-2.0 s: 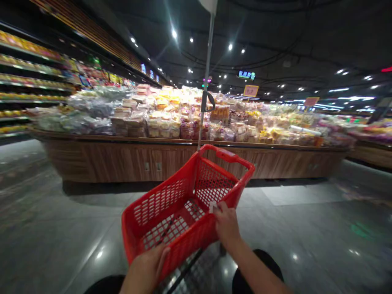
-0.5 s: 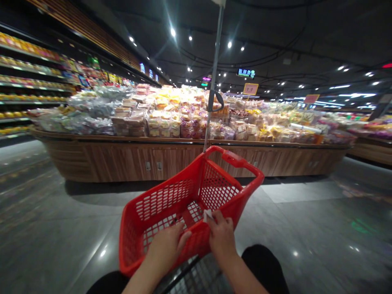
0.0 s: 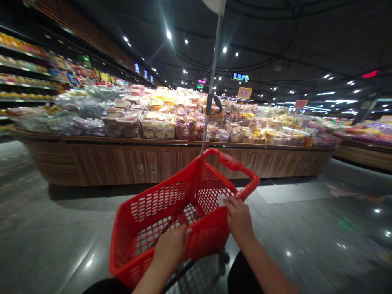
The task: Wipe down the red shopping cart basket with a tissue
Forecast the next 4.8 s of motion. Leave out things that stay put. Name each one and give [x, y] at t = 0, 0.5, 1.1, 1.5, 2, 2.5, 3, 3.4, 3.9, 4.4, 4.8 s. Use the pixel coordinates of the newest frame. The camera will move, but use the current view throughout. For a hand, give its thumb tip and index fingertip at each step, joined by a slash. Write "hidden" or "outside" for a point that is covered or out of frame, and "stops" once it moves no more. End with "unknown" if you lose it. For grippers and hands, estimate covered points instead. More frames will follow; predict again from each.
red shopping cart: [181, 216] [181, 216] [180, 214] [179, 216] [176, 215] [171, 216] [167, 216] [167, 213] [165, 212] [162, 213] [161, 214]
white tissue: [222, 200] [223, 199] [239, 186] [228, 199] [241, 187] [242, 186] [243, 186] [223, 197] [235, 189] [233, 196] [232, 191]
left hand: [186, 229]/[184, 233] [188, 228]/[186, 234] [187, 229]/[185, 234] [185, 230]/[182, 236] [181, 229]/[178, 233] [170, 230]/[168, 236] [164, 229]/[160, 238] [204, 213]/[199, 208] [211, 206]/[205, 211] [202, 211]/[195, 216] [197, 212]/[190, 219]
right hand: [230, 209]/[221, 199] [232, 209]/[223, 199] [248, 192]/[242, 185] [238, 205]/[228, 198] [251, 195]/[239, 188] [251, 193]/[239, 185] [251, 193]/[239, 185] [225, 201]/[219, 197] [242, 198]/[231, 189] [245, 203]/[230, 196] [240, 188]/[230, 193]

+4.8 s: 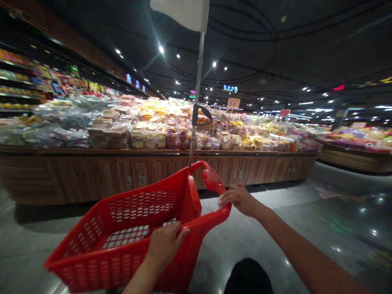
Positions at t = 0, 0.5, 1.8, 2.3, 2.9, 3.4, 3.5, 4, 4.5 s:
red shopping cart: [147, 232] [148, 229] [149, 234] [152, 232] [155, 227] stops
white tissue: [221, 202] [222, 207] [218, 214] [217, 205] [202, 208] [202, 207] [202, 207] [207, 211] [221, 188]
left hand: [186, 227]/[179, 234] [182, 232]/[175, 240] [174, 237]/[167, 243] [161, 243]/[161, 234] [210, 245]/[208, 227] [210, 246]/[209, 227] [210, 246]/[209, 228] [210, 247]/[209, 227] [203, 251]/[205, 232]
right hand: [230, 198]/[220, 204] [230, 197]/[219, 207] [230, 224]/[220, 213] [228, 216]/[217, 208] [208, 209]/[200, 211] unknown

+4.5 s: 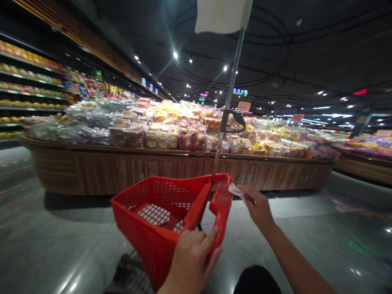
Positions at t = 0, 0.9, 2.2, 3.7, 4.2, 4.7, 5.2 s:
red shopping cart: [171, 220] [181, 216] [182, 217] [180, 218] [175, 217] stops
white tissue: [235, 190] [224, 205] [245, 202] [227, 202] [203, 202] [196, 207] [195, 208]
left hand: [219, 249]/[220, 231] [207, 240]/[210, 223] [202, 240]/[205, 223] [200, 244]/[204, 227] [198, 246]/[203, 228] [196, 247]/[202, 229] [193, 248]/[198, 231]
right hand: [242, 197]/[234, 190] [228, 214]/[221, 204] [245, 204]/[247, 198] [232, 211]/[227, 201] [217, 201]/[205, 204] [205, 202]/[201, 210] [204, 206]/[201, 215]

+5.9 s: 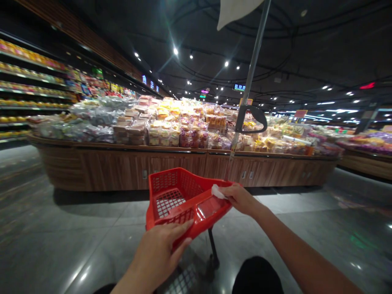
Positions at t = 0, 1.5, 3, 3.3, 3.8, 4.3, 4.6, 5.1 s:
white tissue: [217, 192] [226, 200] [224, 203] [232, 208] [226, 210] [240, 191] [236, 194] [239, 196]
left hand: [189, 239]/[193, 223] [195, 222]/[190, 205] [192, 220]/[188, 201] [190, 221]/[186, 201] [188, 221]/[185, 202] [190, 220]/[187, 203] [188, 221]/[185, 204] [182, 225]/[179, 203]
right hand: [228, 197]/[218, 198] [231, 204]/[222, 198] [225, 216]/[217, 207] [233, 224]/[227, 216] [228, 221]/[221, 220] [246, 201]/[239, 197] [239, 195]/[232, 195] unknown

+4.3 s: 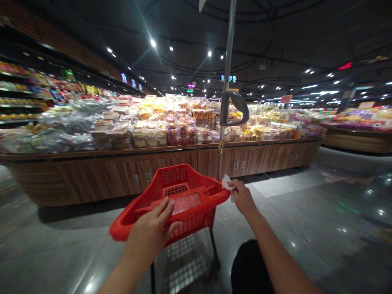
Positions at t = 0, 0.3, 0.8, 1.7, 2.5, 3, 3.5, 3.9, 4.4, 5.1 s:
red shopping cart: [175, 206] [174, 206] [173, 207] [173, 205] [171, 207] [171, 210] [169, 212] [168, 212] [172, 212] [180, 211]
white tissue: [227, 183] [223, 186] [227, 188] [233, 192] [221, 212] [213, 215] [207, 213] [200, 226] [205, 220] [208, 208]
left hand: [177, 219]/[173, 203] [175, 221]/[172, 204] [169, 226]/[165, 205] [160, 227]/[159, 204] [209, 222]/[211, 210] [204, 234]/[210, 222] [203, 234]/[199, 222] [198, 238]/[191, 231] [191, 247]/[180, 241] [178, 239]/[172, 229]
right hand: [234, 192]/[227, 189] [226, 187]/[220, 188] unknown

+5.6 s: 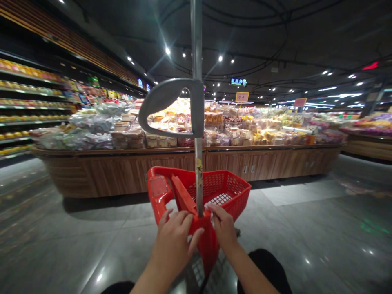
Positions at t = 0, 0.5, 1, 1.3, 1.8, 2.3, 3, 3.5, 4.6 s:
red shopping cart: [200, 207] [202, 211] [204, 211] [204, 212] [204, 211] [204, 209] [203, 210] [203, 215] [203, 214]
white tissue: [211, 212] [202, 214] [178, 202] [173, 204] [175, 190] [182, 174] [179, 183] [177, 192] [186, 217]
left hand: [197, 229]/[195, 220] [184, 221]/[182, 219] [175, 220]/[172, 219] [170, 220]/[168, 220] [169, 222]/[165, 220] [169, 224]/[164, 222] [170, 224]/[164, 222] [169, 221]/[164, 221] [167, 218]/[164, 219]
right hand: [214, 215]/[205, 206] [208, 221]/[199, 211] [187, 204]/[177, 204] [182, 203]/[171, 207] [181, 195]/[173, 194] [180, 177]/[179, 176] unknown

